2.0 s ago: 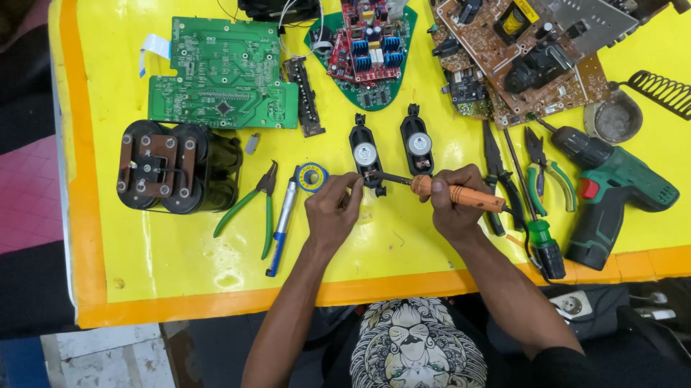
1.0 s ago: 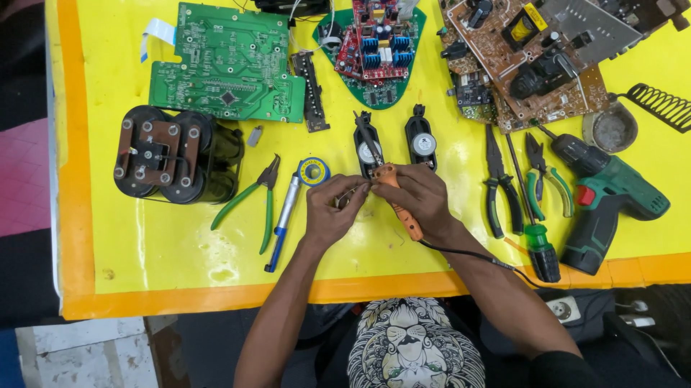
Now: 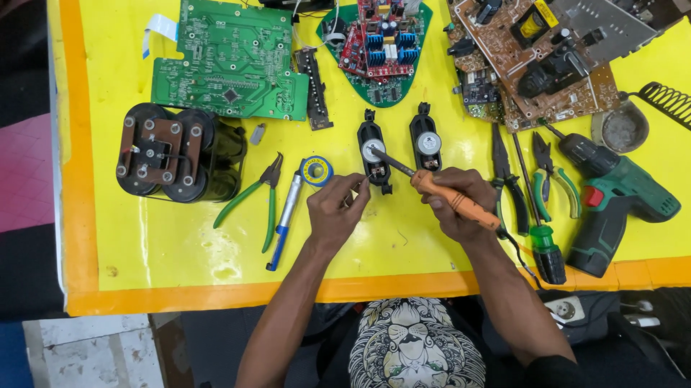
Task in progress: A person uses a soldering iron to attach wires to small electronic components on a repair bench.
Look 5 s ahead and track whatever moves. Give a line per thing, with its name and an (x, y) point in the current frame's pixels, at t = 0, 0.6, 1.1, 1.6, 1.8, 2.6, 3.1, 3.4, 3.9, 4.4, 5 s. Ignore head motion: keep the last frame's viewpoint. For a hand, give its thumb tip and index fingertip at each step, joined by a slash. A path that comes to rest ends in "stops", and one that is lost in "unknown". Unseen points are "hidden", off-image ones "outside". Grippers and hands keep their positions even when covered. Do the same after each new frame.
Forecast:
orange-handled soldering iron: (433, 186) (442, 196) (435, 200) (433, 198) (432, 199) (435, 198) (433, 198) (432, 199) (431, 197) (430, 197) (505, 162)
right hand: (433, 190)/(434, 177) (442, 191)/(439, 186) (433, 194)/(433, 195) (431, 194)/(432, 193) (431, 194)/(431, 195) (438, 190)/(437, 194) (433, 192)/(435, 195) (433, 191)/(435, 197) (432, 191)/(432, 195) (430, 189)/(433, 194) (522, 170)/(510, 154)

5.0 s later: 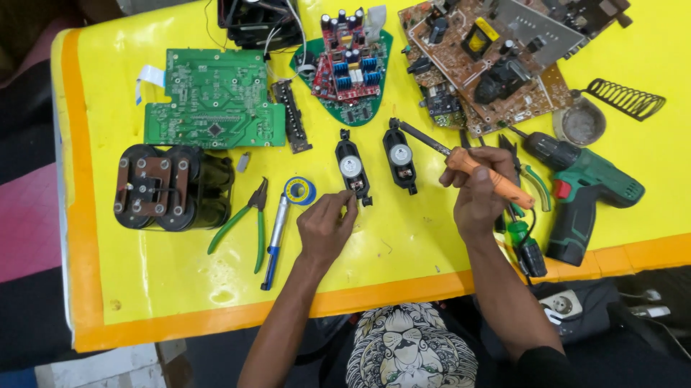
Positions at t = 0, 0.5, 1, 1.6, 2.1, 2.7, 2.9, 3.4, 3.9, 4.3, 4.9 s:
orange-handled soldering iron: (468, 164) (413, 181) (402, 200) (397, 191) (419, 189) (420, 201) (418, 202) (418, 178) (388, 180) stops
thin solder wire: (354, 193) (323, 209) (318, 215) (319, 213) (309, 210) (311, 212) (312, 213) (310, 212) (363, 199) (316, 211) (313, 209)
left hand: (351, 196)/(352, 194) (390, 205)/(393, 202) (379, 219)/(381, 219) (374, 211)/(375, 210) (353, 197)/(354, 196) (352, 193)/(354, 192) (351, 193)/(354, 191) (354, 195)/(355, 192) (362, 200)/(363, 196) stops
right hand: (482, 170)/(472, 156) (395, 201)/(395, 185) (387, 209)/(388, 215) (386, 206)/(382, 194) (420, 195)/(422, 181) (414, 203)/(413, 193) (412, 206)/(411, 195) (406, 198)/(405, 179) (372, 186)/(373, 185) (373, 191)/(372, 178) (371, 194)/(373, 177)

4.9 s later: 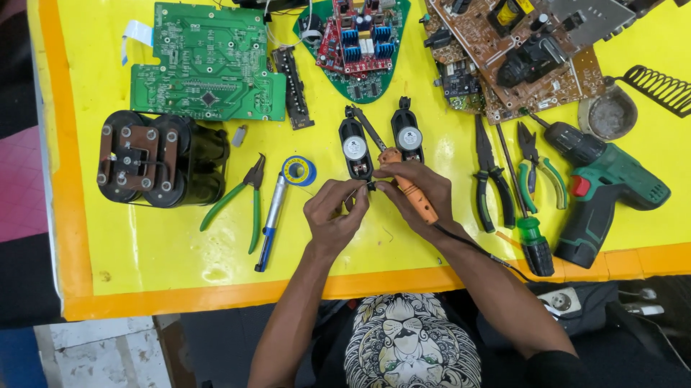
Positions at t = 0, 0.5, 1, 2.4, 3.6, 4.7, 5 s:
orange-handled soldering iron: (396, 167) (393, 167) (425, 174) (426, 196) (420, 199) stops
thin solder wire: (311, 194) (311, 194) (353, 177) (307, 196) stops
right hand: (375, 181)/(378, 163) (377, 182)/(376, 167) (421, 180)/(415, 171) (420, 196)/(418, 186) (417, 198)/(416, 193) stops

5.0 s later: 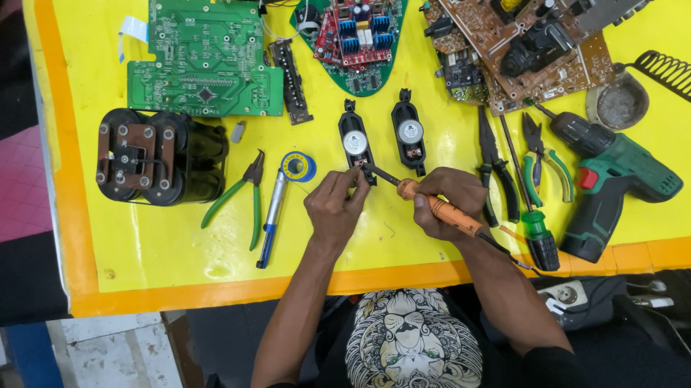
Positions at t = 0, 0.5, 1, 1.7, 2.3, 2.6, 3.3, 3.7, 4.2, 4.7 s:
right hand: (417, 192)/(414, 190) (421, 186)/(417, 183) (418, 188)/(416, 182) (416, 189)/(416, 185) (426, 184)/(424, 182) (424, 184)/(422, 183) (417, 186)/(416, 187) (427, 186)/(425, 183) stops

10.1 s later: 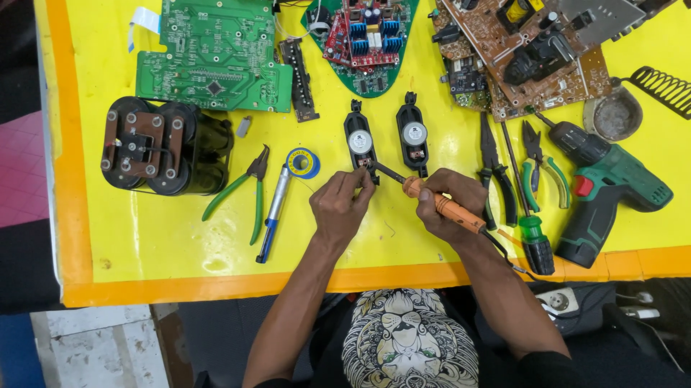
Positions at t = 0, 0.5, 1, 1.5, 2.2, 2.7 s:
orange-handled soldering iron: (423, 193) (424, 193) (425, 193) (427, 190) (523, 138) (427, 164)
thin solder wire: (310, 188) (310, 187) (309, 187) (309, 188) (324, 185) (323, 186)
left hand: (362, 173)/(364, 174) (363, 173)/(364, 174) (364, 172)/(363, 166) (363, 168)/(364, 167) (391, 161)/(393, 158) (396, 177)/(399, 174)
right hand: (424, 184)/(423, 189) (425, 185)/(424, 190) (427, 184)/(425, 189) (426, 185)/(425, 187) (532, 160)/(530, 131) (413, 177)/(413, 160)

